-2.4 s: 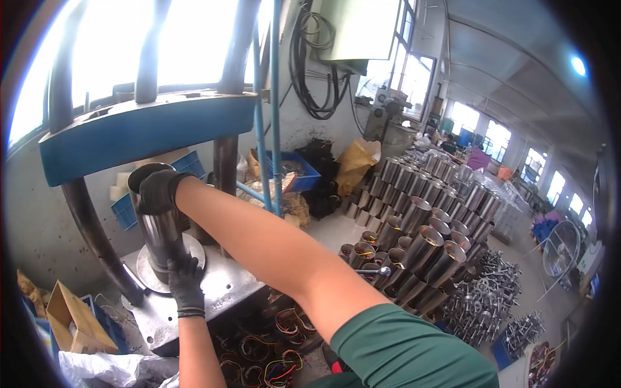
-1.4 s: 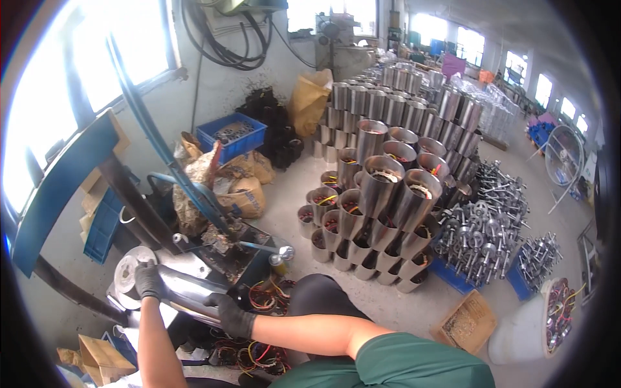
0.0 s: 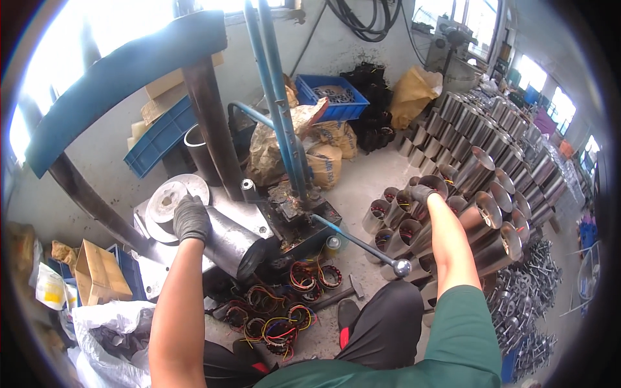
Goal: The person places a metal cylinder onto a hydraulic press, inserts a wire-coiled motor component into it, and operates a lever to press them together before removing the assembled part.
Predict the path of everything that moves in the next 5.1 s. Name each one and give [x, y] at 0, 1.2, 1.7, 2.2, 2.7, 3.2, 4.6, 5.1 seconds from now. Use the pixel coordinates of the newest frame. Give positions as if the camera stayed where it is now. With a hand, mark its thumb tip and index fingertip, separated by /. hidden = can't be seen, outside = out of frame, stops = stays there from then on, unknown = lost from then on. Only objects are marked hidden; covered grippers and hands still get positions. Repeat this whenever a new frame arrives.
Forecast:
dark metal cylindrical press sleeve: [227, 243] [238, 228] [217, 158] [175, 169] [162, 177] stops
wire-coiled motor stator: hidden hidden hidden hidden [270, 334] [279, 334] [268, 257] [266, 267]
left hand: [197, 196]/[193, 202] [209, 234]/[220, 240] [189, 190]/[204, 174] [144, 221]/[157, 218] [143, 229]/[151, 226] [170, 236]/[172, 229] [240, 267]/[233, 248] [256, 268]/[257, 257]
right hand: [409, 193]/[413, 196] [215, 263]/[218, 244] [187, 201]/[188, 193] [141, 161]/[139, 166] [280, 330]/[269, 320] [281, 326]/[272, 315] [299, 220]/[262, 233] [285, 240]/[259, 244]

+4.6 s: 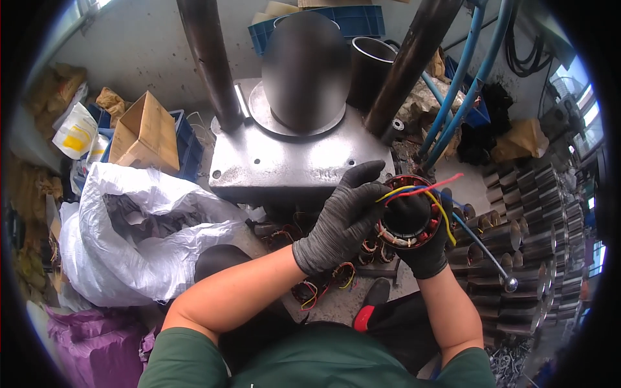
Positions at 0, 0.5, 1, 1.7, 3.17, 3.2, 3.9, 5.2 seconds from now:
wire-coiled motor stator: [408, 211] [392, 219] [388, 219] [382, 211] [375, 207] [376, 207] [380, 209] [364, 174]
left hand: [381, 208]/[390, 184] [386, 215]/[386, 203] [364, 218]/[362, 206] [362, 217]/[363, 200] [367, 200]/[362, 184] [368, 201]/[364, 185] [370, 196]/[370, 168] [357, 193]/[355, 182]
right hand: [446, 193]/[402, 183] [431, 204]/[395, 192] [405, 218]/[383, 198] [394, 222]/[382, 189] [377, 240]/[380, 192] [381, 235]/[381, 190] [379, 259]/[391, 186] [400, 204]/[400, 181]

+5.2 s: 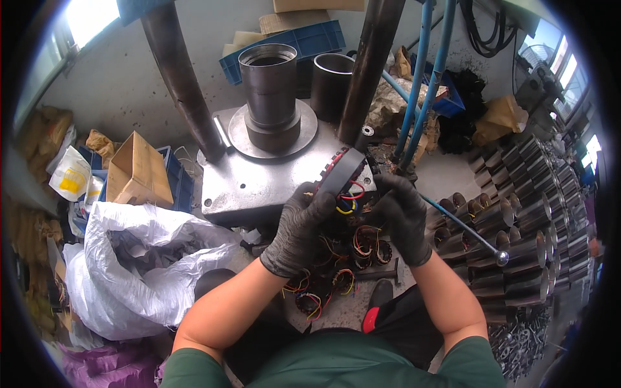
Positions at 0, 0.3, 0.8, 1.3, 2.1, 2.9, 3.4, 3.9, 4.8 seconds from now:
wire-coiled motor stator: [340, 181] [327, 178] [331, 185] [349, 220] [368, 238] [361, 237] [360, 239] [361, 229] [374, 232]
thin metal rod tool: hidden hidden hidden [389, 212] [417, 231] [402, 245] [394, 239] [422, 212] [413, 222]
left hand: [334, 199]/[335, 190] [347, 215]/[316, 186] [329, 208]/[315, 154] [336, 246]/[339, 226] [348, 254]/[360, 240] [351, 274]/[345, 240] [352, 277]/[349, 242] [352, 249]/[356, 202] [352, 259]/[362, 238]
right hand: [381, 203]/[379, 182] [377, 161]/[370, 166] [399, 131]/[395, 137] [394, 237]/[390, 215] [399, 237]/[394, 229] [385, 244]/[385, 233] [383, 237]/[380, 229] [419, 209]/[406, 199] [410, 216]/[398, 205]

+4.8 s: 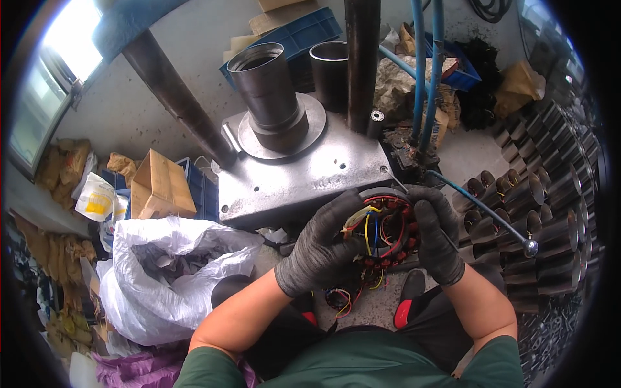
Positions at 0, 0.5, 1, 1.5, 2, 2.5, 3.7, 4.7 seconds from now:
wire-coiled motor stator: [382, 227] [379, 228] [378, 228] [375, 229] [370, 220] [340, 197] [343, 203] [328, 194]
thin metal rod tool: [425, 212] [422, 212] [412, 213] [408, 210] [440, 193] [453, 187] [424, 218] [389, 155]
left hand: [363, 257]/[368, 235] [356, 254]/[359, 243] [364, 256]/[373, 244] [364, 259]/[368, 249] [357, 255]/[357, 240] [297, 187]/[340, 184] [297, 190]/[350, 188] [279, 189]/[326, 177]
right hand: [420, 206]/[407, 194] [415, 205]/[401, 196] [399, 213]/[397, 194] [395, 213]/[390, 194] [433, 200]/[424, 180] [456, 183]/[439, 173] [421, 224]/[411, 221] [386, 164]/[380, 153]

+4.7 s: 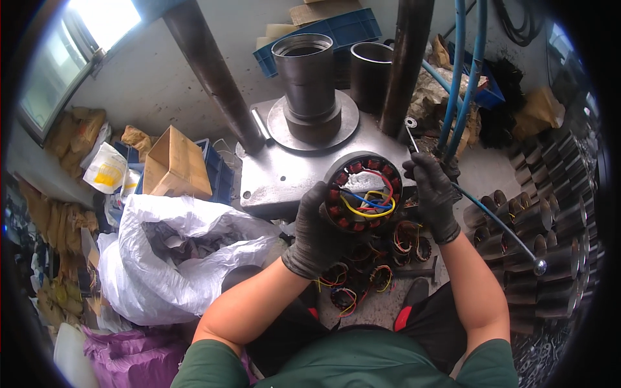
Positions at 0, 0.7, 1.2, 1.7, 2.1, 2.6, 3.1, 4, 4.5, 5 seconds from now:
wire-coiled motor stator: [363, 192] [329, 176] [349, 187] [360, 202] [347, 187] [354, 187] [352, 189] [297, 36] [297, 36] [294, 43]
thin metal rod tool: [420, 162] [436, 194] [425, 203] [421, 196] hidden hidden hidden hidden hidden hidden
left hand: [317, 181]/[360, 175] [282, 167]/[330, 160] [307, 172]/[339, 168] [325, 183]/[341, 194] [305, 175]/[333, 171] [317, 174]/[333, 191] [310, 185]/[329, 194] [305, 52]/[287, 45] [305, 51]/[288, 41] [299, 58]/[286, 44]
right hand: [416, 170]/[411, 159] [452, 194]/[431, 180] [446, 187]/[428, 194] [422, 185]/[410, 198] [409, 209]/[407, 207] [373, 218]/[373, 205] [382, 212]/[382, 202] [382, 183]/[387, 162] [381, 179]/[388, 158] [392, 174]/[399, 158]

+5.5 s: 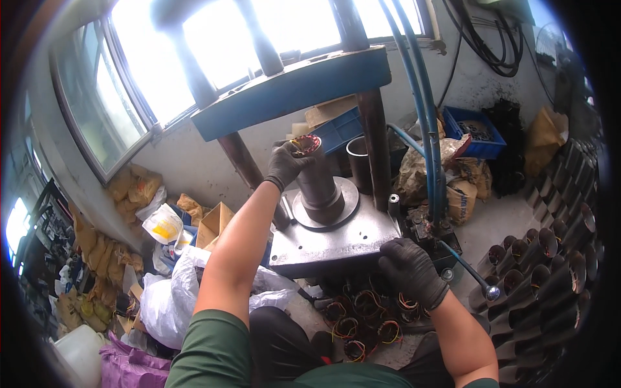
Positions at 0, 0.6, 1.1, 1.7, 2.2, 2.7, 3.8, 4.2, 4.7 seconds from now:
shiny steel cylindrical housing: hidden hidden hidden [266, 360] [214, 213] [263, 142] [297, 127] stops
blue press lever with ball knob: [466, 265] [466, 265] [466, 265] [468, 236] [459, 222] [462, 212] [459, 244] [463, 264] [456, 282]
left hand: [312, 159]/[302, 148] [254, 267]/[249, 254] [280, 375]/[268, 365] [264, 365]/[253, 351] [185, 232]/[188, 232] [248, 148]/[243, 151] [288, 117]/[264, 105] [330, 218]/[316, 208] [333, 218]/[317, 201]
right hand: [385, 260]/[385, 248] [417, 284]/[411, 272] [503, 270]/[502, 255] [497, 224]/[513, 204] [478, 192]/[502, 169] [474, 199]/[496, 171] [474, 222]/[476, 209] [473, 309]/[472, 291] [457, 336]/[467, 334]

